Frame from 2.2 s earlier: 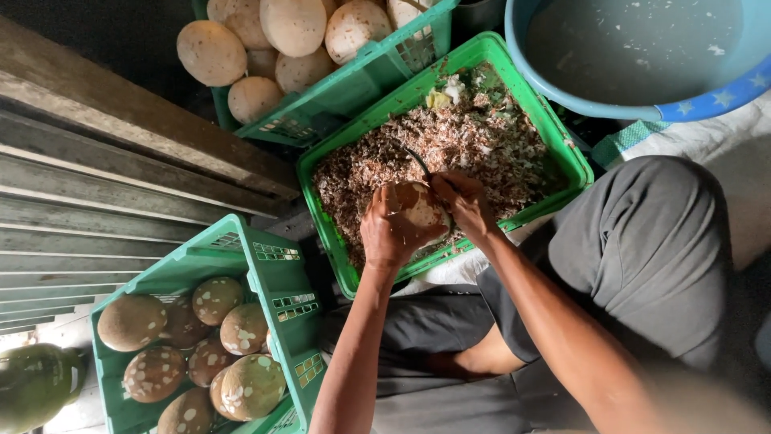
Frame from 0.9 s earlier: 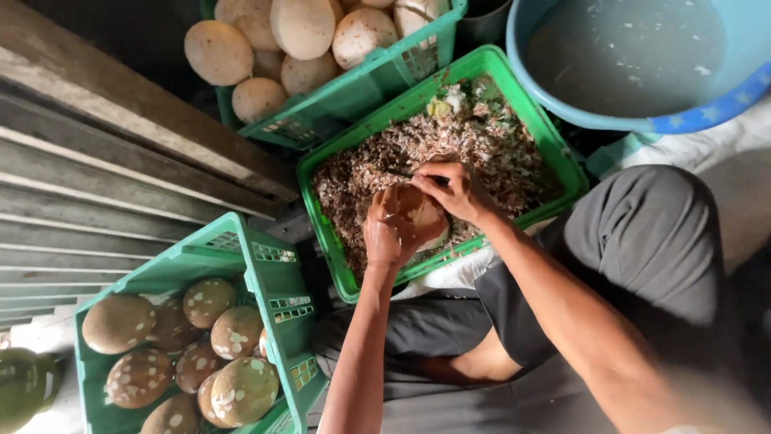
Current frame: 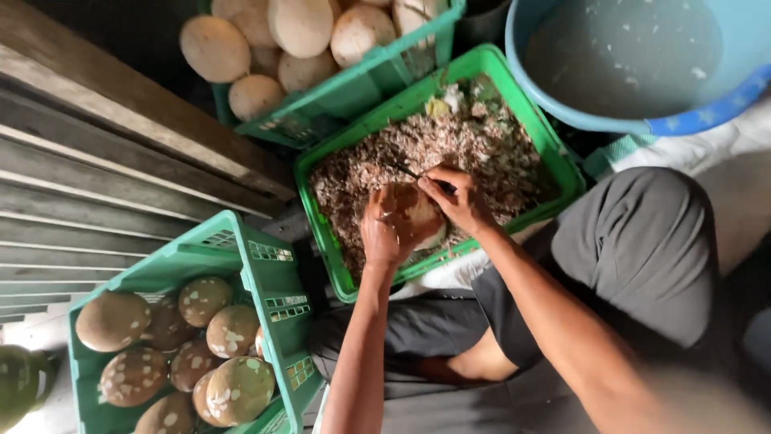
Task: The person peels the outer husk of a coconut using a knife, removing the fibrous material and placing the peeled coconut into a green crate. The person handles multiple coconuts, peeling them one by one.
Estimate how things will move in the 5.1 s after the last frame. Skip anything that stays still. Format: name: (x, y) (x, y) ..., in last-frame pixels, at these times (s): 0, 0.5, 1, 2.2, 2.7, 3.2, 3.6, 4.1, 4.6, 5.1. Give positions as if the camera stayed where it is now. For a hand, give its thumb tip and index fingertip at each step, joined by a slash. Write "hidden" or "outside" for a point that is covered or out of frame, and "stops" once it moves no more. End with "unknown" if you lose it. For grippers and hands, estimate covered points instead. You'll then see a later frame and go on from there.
left hand: (416, 219)/(398, 170) (415, 219)/(392, 172) (430, 233)/(397, 174) (440, 232)/(393, 186) (435, 230)/(394, 189) (425, 226)/(385, 176) (417, 225)/(381, 182) (442, 235)/(386, 172) (427, 200)/(388, 174) (411, 215)/(382, 178)
right hand: (413, 184)/(417, 185) (416, 181)/(421, 175) (433, 179)/(430, 186) (406, 182)/(411, 181) (415, 181)/(418, 179) (407, 183)/(410, 177) (414, 181)/(419, 177) (431, 174)/(431, 174) (408, 192)/(409, 191) (414, 189)/(414, 192)

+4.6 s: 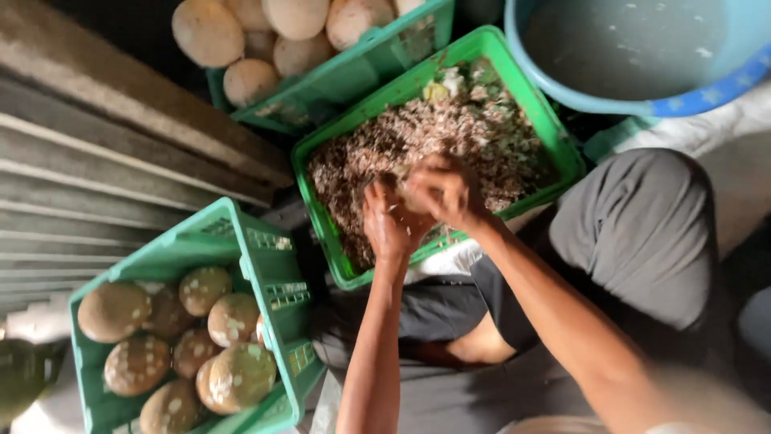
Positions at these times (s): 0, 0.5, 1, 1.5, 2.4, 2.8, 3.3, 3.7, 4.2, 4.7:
dark curved peeling knife: (417, 184) (418, 179) (417, 180) (424, 162) (427, 159) (422, 164) (414, 184) (413, 182) (413, 190) (409, 189)
left hand: (427, 199)/(388, 174) (411, 215)/(383, 178) (423, 229)/(385, 187) (439, 242)/(398, 169) (434, 228)/(393, 172) (440, 234)/(388, 173) (436, 229)/(399, 184) (440, 225)/(399, 182) (437, 221)/(396, 180) (435, 220)/(394, 180)
right hand: (407, 192)/(409, 191) (413, 189)/(414, 192) (412, 185)/(413, 186) (430, 170)/(426, 174) (431, 169)/(427, 170) (427, 172)/(432, 172) (405, 185)/(408, 186) stops

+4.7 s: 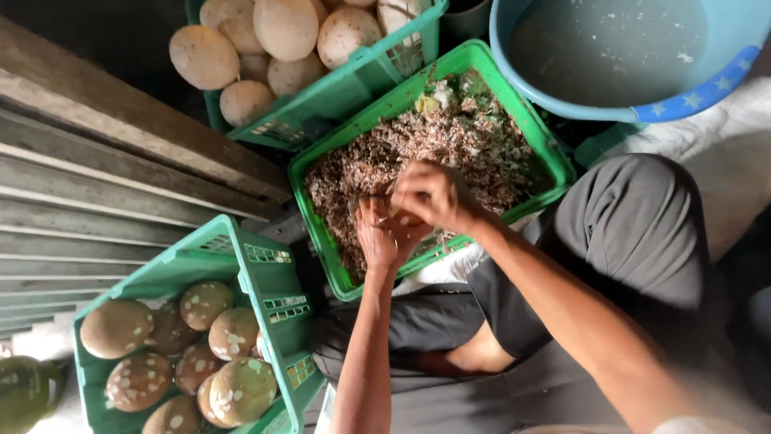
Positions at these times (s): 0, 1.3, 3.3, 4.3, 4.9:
partly peeled coconut: (401, 218) (412, 206) (414, 202) (416, 209) (411, 201)
dark curved peeling knife: (402, 193) (431, 154) (417, 157) (409, 166) (419, 149)
left hand: (429, 223)/(387, 184) (439, 225)/(389, 178) (448, 225)/(390, 163) (440, 220)/(404, 173) (441, 225)/(398, 171)
right hand: (397, 190)/(401, 185) (430, 162)/(430, 164) (427, 172)/(425, 162) (406, 173)/(409, 172) (417, 152)/(421, 150)

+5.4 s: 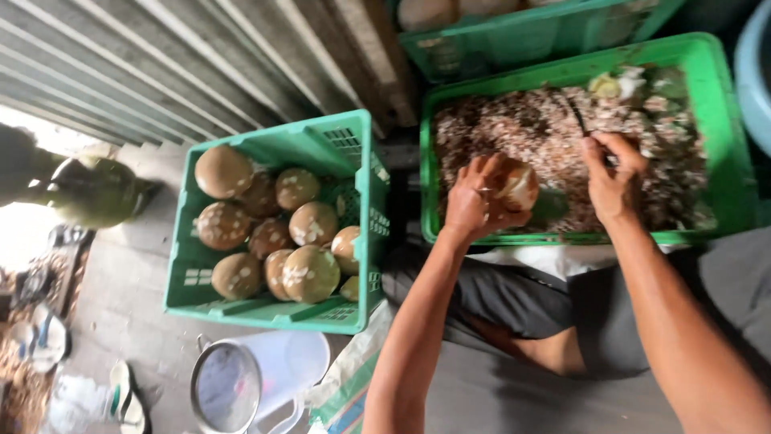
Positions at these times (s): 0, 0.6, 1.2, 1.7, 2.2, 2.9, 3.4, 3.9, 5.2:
dark curved peeling knife: (584, 130) (577, 140) (517, 159) (501, 169) (494, 175) (483, 192) (487, 193) (492, 181) (496, 166)
left hand: (523, 218)/(507, 156) (532, 220)/(504, 160) (530, 220)/(499, 163) (527, 221)/(497, 163) (536, 215)/(499, 162) (531, 219)/(492, 166) (524, 220)/(491, 169) (526, 216)/(489, 168) (523, 219)/(488, 159)
right hand: (588, 147)/(589, 139) (575, 149)/(573, 148) (507, 164)/(504, 168) (501, 174)/(500, 177) (504, 178)/(503, 177) (505, 183)/(504, 186) (510, 189)/(511, 189) (503, 171)/(501, 175) (496, 175)/(498, 179)

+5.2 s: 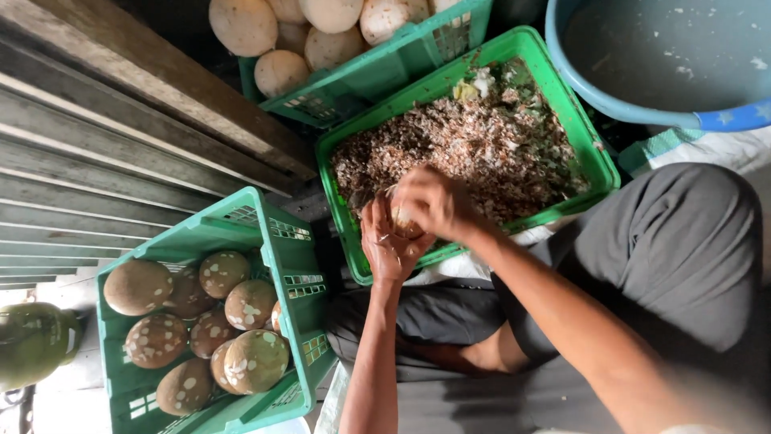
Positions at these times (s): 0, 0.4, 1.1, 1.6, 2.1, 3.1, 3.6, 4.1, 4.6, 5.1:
dark curved peeling knife: (393, 193) (398, 186) (413, 193) (424, 192) (410, 173) (409, 197) (437, 166) (431, 188) (405, 176) (407, 177)
left hand: (435, 232)/(384, 188) (439, 229)/(390, 191) (443, 231)/(387, 194) (436, 232)/(387, 190) (436, 234)/(392, 189) (436, 226)/(389, 183) (441, 230)/(391, 175) (448, 232)/(402, 179) (442, 229)/(387, 179) (442, 230)/(392, 182)
right hand: (396, 201)/(399, 204) (396, 192)/(399, 195) (411, 200)/(411, 201) (411, 194)/(411, 193) (395, 182)/(400, 188) (406, 200)/(407, 200) (443, 177)/(443, 178) (420, 197)/(419, 197) (401, 182)/(404, 183) (405, 182)/(406, 181)

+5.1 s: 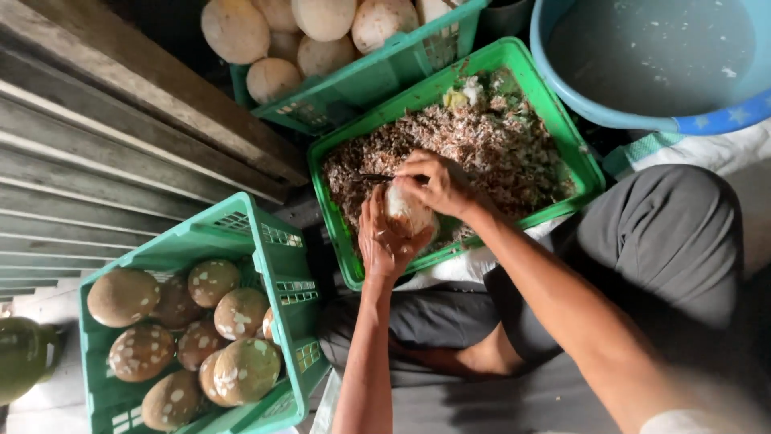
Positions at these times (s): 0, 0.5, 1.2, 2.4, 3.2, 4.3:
partly peeled coconut: (407, 210) (409, 210) (405, 201) (409, 206) (405, 202) (399, 188)
dark curved peeling knife: (393, 176) (408, 178) (425, 161) (401, 167) (407, 180) (399, 187)
right hand: (391, 181)/(391, 180) (400, 185)/(403, 183) (425, 166)/(422, 168) (400, 170)/(403, 174) (403, 187)/(404, 189) (405, 186)/(405, 186)

